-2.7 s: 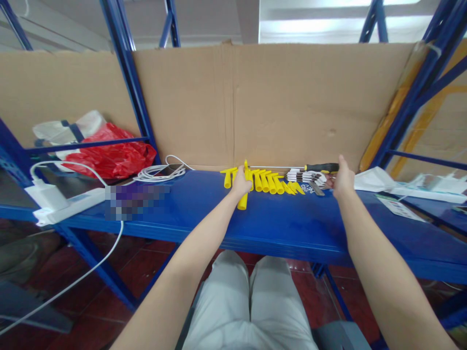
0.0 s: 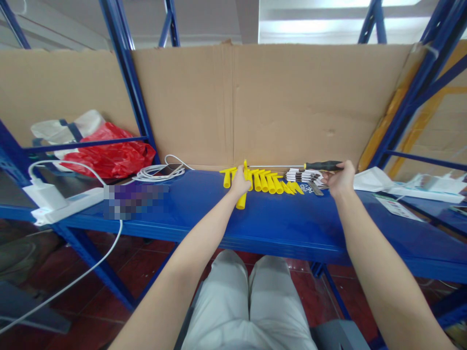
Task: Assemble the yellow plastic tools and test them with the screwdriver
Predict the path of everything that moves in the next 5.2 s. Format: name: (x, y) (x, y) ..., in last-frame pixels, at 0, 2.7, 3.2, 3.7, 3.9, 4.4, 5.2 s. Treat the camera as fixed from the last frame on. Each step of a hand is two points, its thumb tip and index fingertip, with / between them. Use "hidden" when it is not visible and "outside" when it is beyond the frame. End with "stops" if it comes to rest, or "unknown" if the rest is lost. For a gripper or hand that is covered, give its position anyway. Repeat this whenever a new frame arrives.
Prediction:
left hand: (249, 182)/(248, 168) (250, 181)/(245, 167) (250, 181)/(245, 167) (250, 179)/(245, 166) (250, 179)/(245, 167) (250, 180)/(245, 166) (245, 179)/(244, 159)

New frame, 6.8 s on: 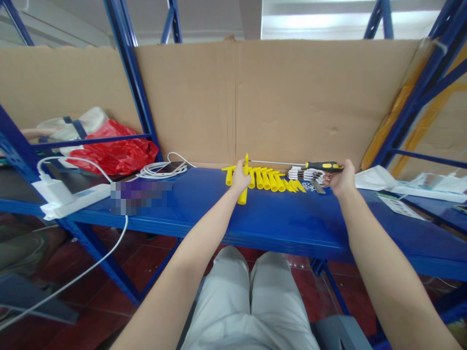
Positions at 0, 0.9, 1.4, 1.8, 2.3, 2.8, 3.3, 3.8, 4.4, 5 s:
right hand: (335, 156)/(333, 165) (331, 162)/(331, 163) (335, 154)/(331, 162) (325, 159)/(326, 166) (328, 165)/(331, 164) (331, 159)/(331, 160) (330, 170)/(332, 163) (332, 161)/(333, 161) stops

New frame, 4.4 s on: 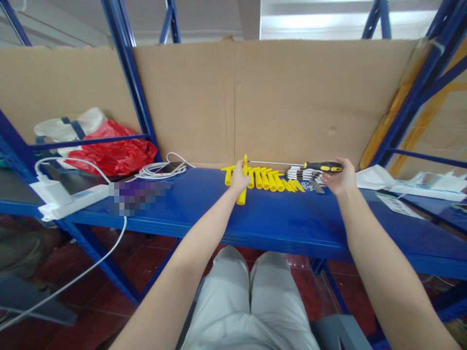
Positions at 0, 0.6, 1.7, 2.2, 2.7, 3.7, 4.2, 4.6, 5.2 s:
black and yellow screwdriver: (309, 165) (309, 166) (303, 174) (273, 187) (268, 191) stops
yellow plastic scraper handle: (244, 182) (244, 183) (245, 182) (250, 186) (258, 191) (263, 190) (254, 183) (262, 182) (303, 187)
left hand: (247, 179)/(246, 160) (248, 180)/(247, 162) (252, 177)/(245, 161) (258, 183)/(256, 164) (264, 191)/(272, 171) (270, 189)/(274, 169) (261, 178)/(258, 158) (269, 179)/(268, 163) (311, 185)/(314, 180)
right hand: (333, 157)/(334, 163) (331, 158)/(334, 162) (322, 166)/(323, 162) (286, 187)/(286, 182) (277, 188)/(277, 186) (281, 176)/(283, 178) (314, 188)/(311, 190) (314, 191)/(312, 192) (324, 175)/(322, 175)

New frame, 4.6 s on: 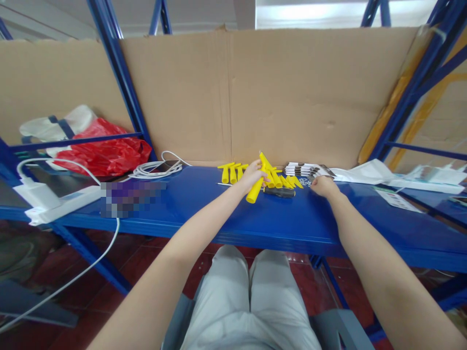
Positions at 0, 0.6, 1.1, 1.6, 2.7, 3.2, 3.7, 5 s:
yellow plastic scraper handle: (259, 179) (302, 183) (286, 176) (256, 179) stops
metal scraper blade: hidden (314, 178) (314, 173) (299, 176) (295, 172) (316, 180) (317, 182) hidden
left hand: (267, 176)/(266, 159) (309, 181)/(313, 176) (293, 172)/(296, 160) (260, 183)/(280, 175) (258, 184)/(274, 179) (257, 185)/(275, 175) (259, 185)/(276, 177) (255, 181)/(263, 164)
right hand: (312, 187)/(310, 188) (322, 171)/(320, 170) (312, 177)/(309, 178) (295, 178)/(294, 183) (297, 173)/(298, 177) (314, 178)/(314, 174) (316, 181)/(319, 180) (301, 177)/(306, 169)

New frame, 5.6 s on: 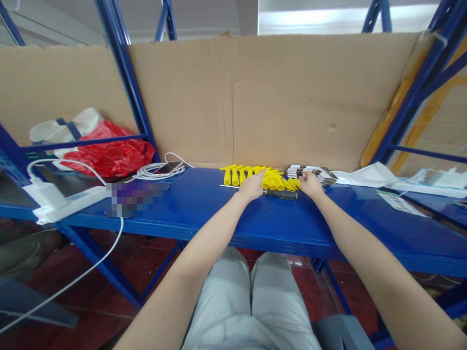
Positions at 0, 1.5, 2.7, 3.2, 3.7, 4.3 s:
yellow plastic scraper handle: (258, 183) (269, 171) (244, 177) stops
left hand: (257, 184)/(264, 170) (264, 179)/(271, 168) (247, 173)/(253, 170) (247, 174)/(253, 172) (256, 184)/(255, 173) (254, 182)/(259, 174)
right hand: (300, 176)/(298, 172) (300, 168)/(299, 161) (291, 178)/(285, 178) stops

